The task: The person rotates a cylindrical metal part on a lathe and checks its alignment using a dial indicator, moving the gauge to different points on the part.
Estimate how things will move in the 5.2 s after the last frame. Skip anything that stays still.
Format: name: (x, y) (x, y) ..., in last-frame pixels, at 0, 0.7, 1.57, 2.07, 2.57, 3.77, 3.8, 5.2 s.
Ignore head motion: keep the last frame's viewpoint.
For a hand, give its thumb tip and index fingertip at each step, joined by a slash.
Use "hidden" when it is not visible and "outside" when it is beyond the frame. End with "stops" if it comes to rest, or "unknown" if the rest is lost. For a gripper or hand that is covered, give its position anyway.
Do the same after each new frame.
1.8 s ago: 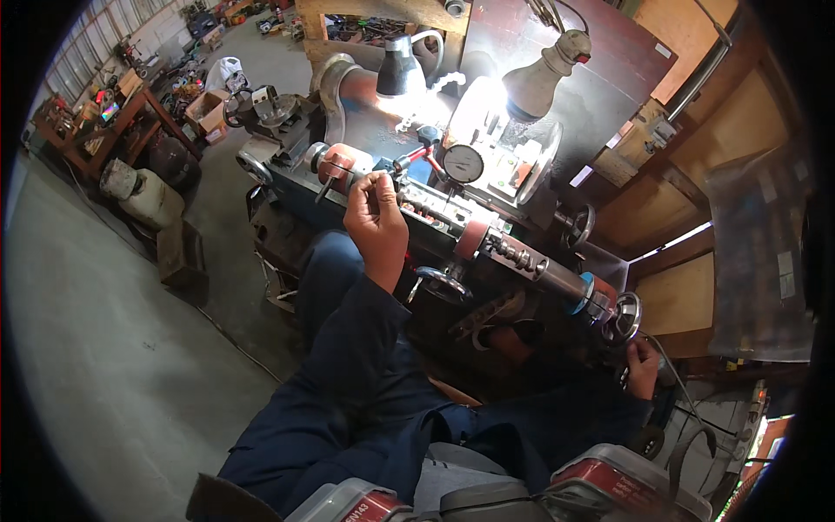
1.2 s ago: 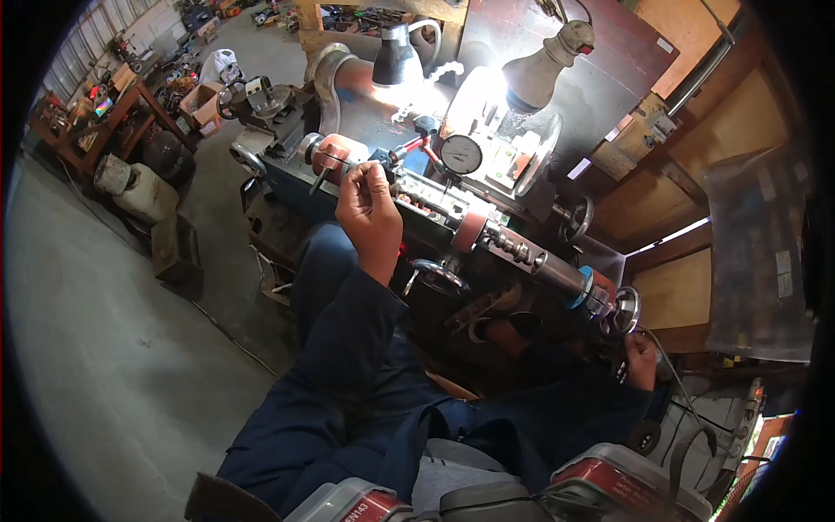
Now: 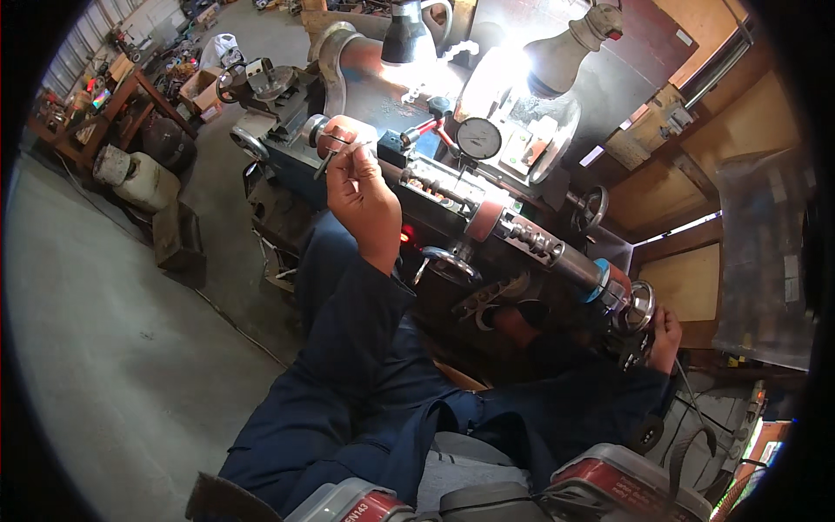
steel camshaft: (517, 231) (516, 232) (515, 232) (516, 232) (515, 233) (514, 230) (514, 230) (499, 226)
left hand: (360, 151)/(363, 147) (365, 150)/(368, 147) (366, 151)/(369, 148) (370, 151)/(373, 148) (378, 151)/(381, 149) (424, 160)/(422, 163) (427, 161)/(425, 163) (462, 196)/(453, 196)
right hand: (657, 310)/(652, 305) (662, 306)/(652, 306) (626, 312)/(621, 308) (636, 326)/(630, 325) (662, 300)/(654, 302) (663, 298)/(650, 290) (661, 297)/(649, 291) (629, 324)/(627, 314)

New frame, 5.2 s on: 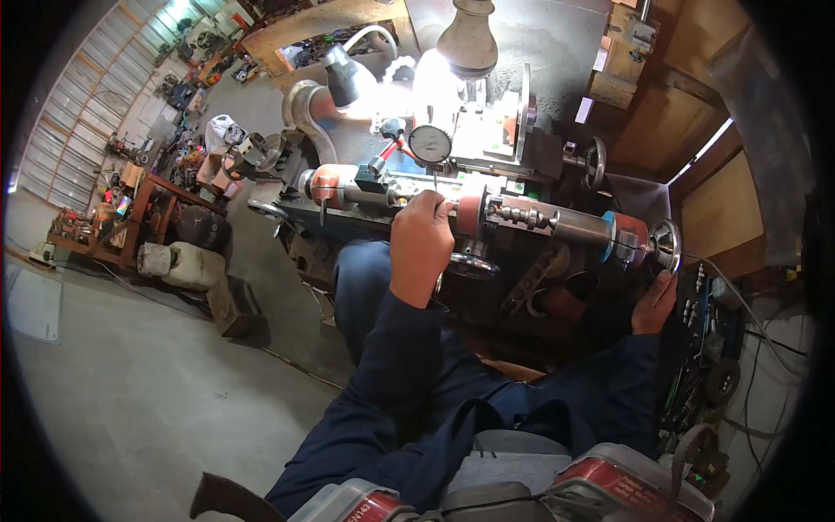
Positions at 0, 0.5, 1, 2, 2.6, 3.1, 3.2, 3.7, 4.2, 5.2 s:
left hand: (445, 199)/(438, 202) (440, 200)/(438, 196) (439, 204)/(442, 200) (365, 188)/(365, 184) (365, 189)/(365, 185) (364, 188)/(364, 184) (364, 188)/(365, 185) (375, 184)/(374, 182) (439, 192)/(436, 192) (447, 196)/(440, 206)
right hand: (665, 271)/(664, 260) (664, 269)/(663, 260) (673, 244)/(673, 231) (691, 244)/(689, 241) (667, 232)/(665, 227) (660, 258)/(656, 255) (661, 261)/(658, 257) (687, 253)/(680, 252) (678, 229)/(679, 215) (674, 256)/(684, 235)

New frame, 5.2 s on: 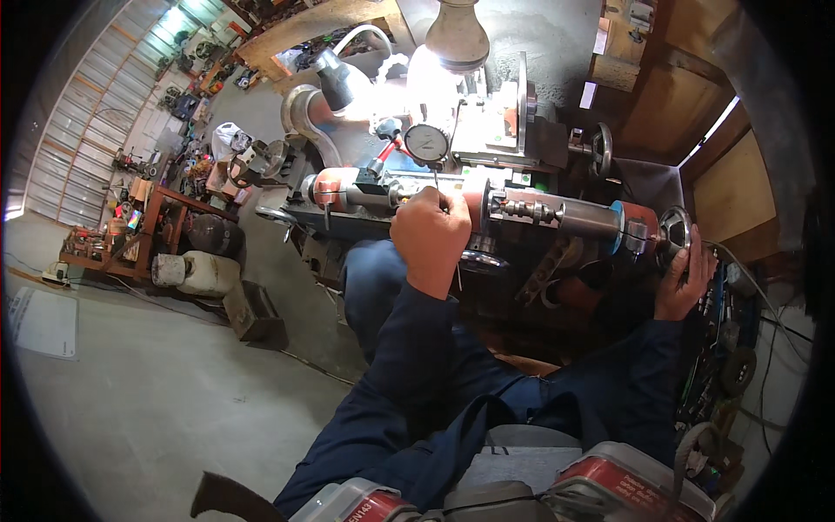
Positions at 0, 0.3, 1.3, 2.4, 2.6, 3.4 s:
steel camshaft: (511, 206) (511, 207) (513, 206) (524, 205) (526, 204) (532, 205)
left hand: (449, 193)/(444, 204) (452, 198)/(446, 203) (443, 200)/(443, 210) (585, 329)/(579, 320) unknown
right hand: (686, 245)/(695, 223) (686, 245)/(695, 223) (702, 258)/(704, 245) (700, 217)/(697, 211) (678, 224)/(676, 219) (697, 209)/(690, 211)

